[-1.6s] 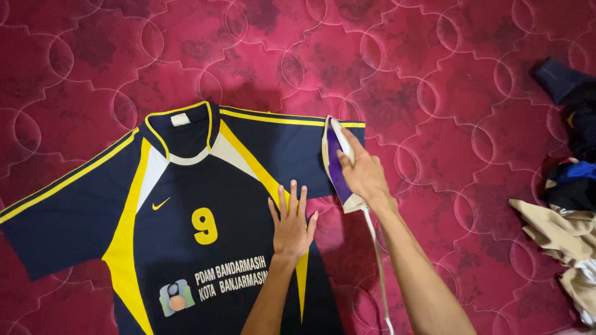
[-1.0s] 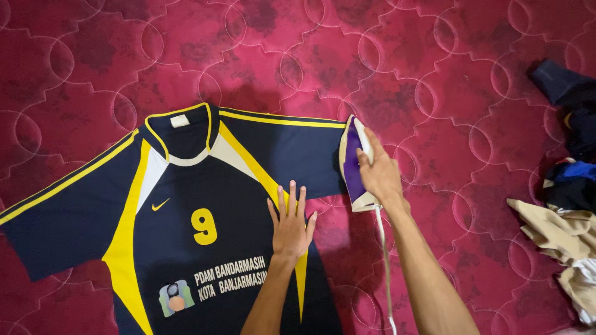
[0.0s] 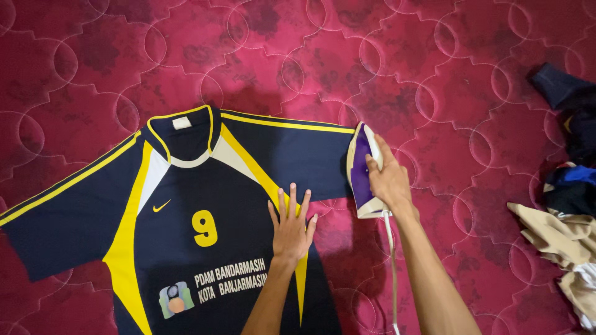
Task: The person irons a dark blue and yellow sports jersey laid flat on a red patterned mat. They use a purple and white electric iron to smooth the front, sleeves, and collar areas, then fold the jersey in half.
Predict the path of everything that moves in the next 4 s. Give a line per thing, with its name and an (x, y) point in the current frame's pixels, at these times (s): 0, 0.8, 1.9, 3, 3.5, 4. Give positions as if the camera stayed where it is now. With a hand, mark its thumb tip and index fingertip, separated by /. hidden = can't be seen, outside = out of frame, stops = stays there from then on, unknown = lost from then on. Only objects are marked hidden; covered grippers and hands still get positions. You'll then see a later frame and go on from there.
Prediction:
purple and white electric iron: (369, 171) (370, 170) (341, 165) (310, 167) (311, 167) (321, 166)
left hand: (317, 217)/(307, 191) (317, 217)/(311, 192) (274, 201)/(258, 179) stops
right hand: (369, 159)/(379, 134) (369, 159)/(379, 134) (339, 156)/(346, 130) (307, 160)/(310, 132) (307, 157)/(310, 128) (319, 157)/(323, 131)

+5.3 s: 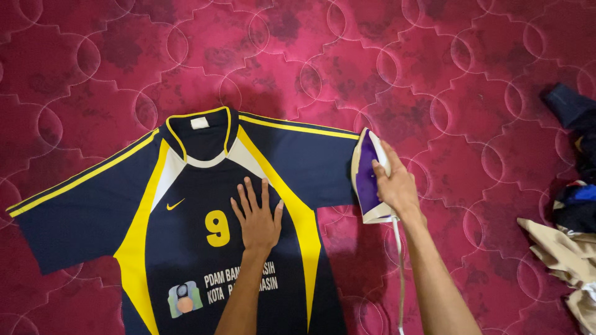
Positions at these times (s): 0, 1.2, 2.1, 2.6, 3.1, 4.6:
purple and white electric iron: (373, 177) (321, 188) (305, 187) (313, 185) (322, 186) (304, 184)
right hand: (374, 165)/(384, 142) (315, 187)/(310, 159) (300, 188)/(293, 161) (308, 183)/(305, 157) (315, 184)/(312, 156) (298, 183)/(292, 157)

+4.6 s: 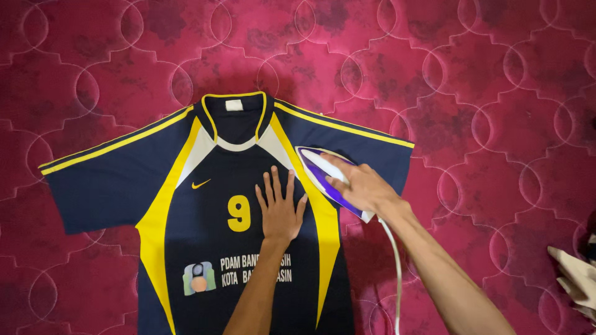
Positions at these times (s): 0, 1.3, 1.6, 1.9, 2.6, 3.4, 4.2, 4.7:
purple and white electric iron: (334, 181) (356, 164) (357, 163) (357, 165) (343, 149) (348, 152) (336, 152) (320, 153)
left hand: (305, 197)/(290, 171) (306, 196)/(291, 171) (306, 197)/(291, 171) (304, 195)/(289, 169) (293, 151)/(281, 125) (293, 153)/(281, 125) (281, 163)/(264, 138) (281, 163)/(263, 137)
right hand: (329, 179)/(325, 152) (351, 158)/(348, 129) (351, 157)/(349, 128) (352, 160)/(348, 133) (340, 143)/(342, 116) (345, 142)/(349, 117) (332, 147)/(332, 118) (310, 147)/(305, 118)

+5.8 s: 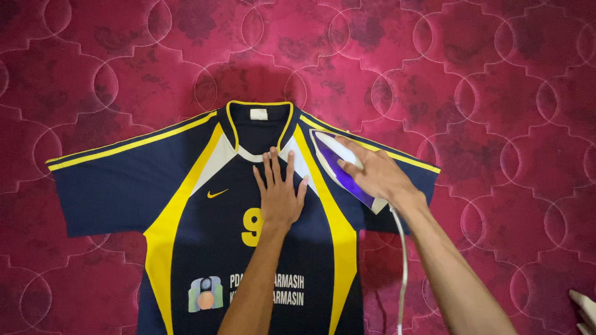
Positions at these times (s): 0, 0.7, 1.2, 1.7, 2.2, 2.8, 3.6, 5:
purple and white electric iron: (346, 169) (354, 171) (358, 174) (360, 175) (361, 170) (341, 160) (329, 154) (346, 165)
right hand: (340, 163)/(340, 137) (347, 165)/(345, 136) (355, 167)/(355, 139) (358, 170)/(358, 140) (359, 166)/(362, 134) (337, 155)/(338, 126) (324, 149)/(329, 121) (343, 157)/(352, 129)

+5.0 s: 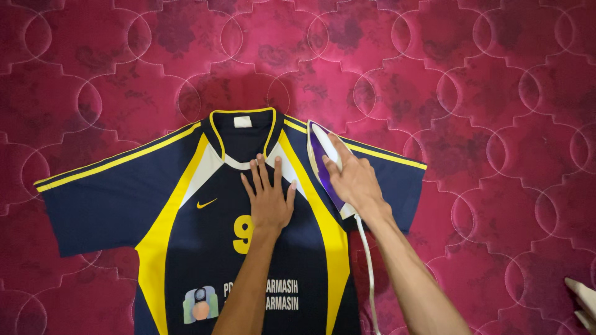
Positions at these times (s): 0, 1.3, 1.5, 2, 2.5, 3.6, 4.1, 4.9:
purple and white electric iron: (331, 168) (362, 186) (361, 186) (372, 188) (317, 162) (354, 181) (380, 193) (424, 216)
left hand: (294, 184)/(277, 158) (294, 184)/(277, 157) (294, 183)/(277, 157) (294, 183)/(277, 157) (294, 183)/(276, 157) (294, 183)/(277, 156) (293, 181)/(276, 154) (357, 244)/(349, 214)
right hand: (327, 160)/(334, 132) (362, 178)/(373, 151) (361, 177)/(372, 151) (371, 178)/(383, 155) (314, 155)/(320, 125) (354, 171)/(363, 145) (382, 183)/(393, 160) (432, 206)/(447, 188)

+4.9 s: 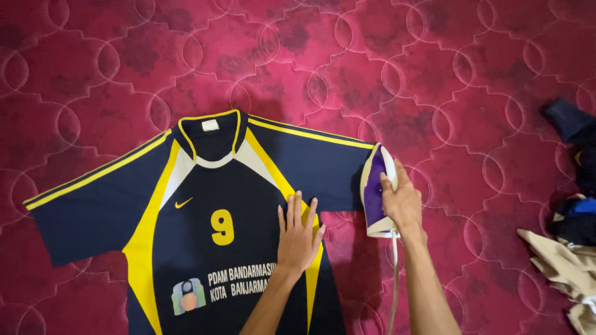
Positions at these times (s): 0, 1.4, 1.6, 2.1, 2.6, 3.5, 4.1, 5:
purple and white electric iron: (381, 191) (372, 218) (382, 221) (337, 197) (355, 194) (348, 219) (294, 235) (294, 230)
left hand: (324, 226)/(313, 198) (303, 245)/(284, 219) (303, 246)/(284, 220) (306, 245)/(286, 219) (305, 245)/(286, 219) (300, 251)/(289, 232) (302, 260)/(290, 232) (310, 237)/(286, 205)
right hand: (384, 180)/(398, 163) (373, 209)/(386, 186) (381, 209)/(396, 189) (334, 187)/(342, 163) (355, 180)/(368, 160) (347, 216)/(361, 190) (304, 235)/(306, 217) (328, 227)/(329, 207)

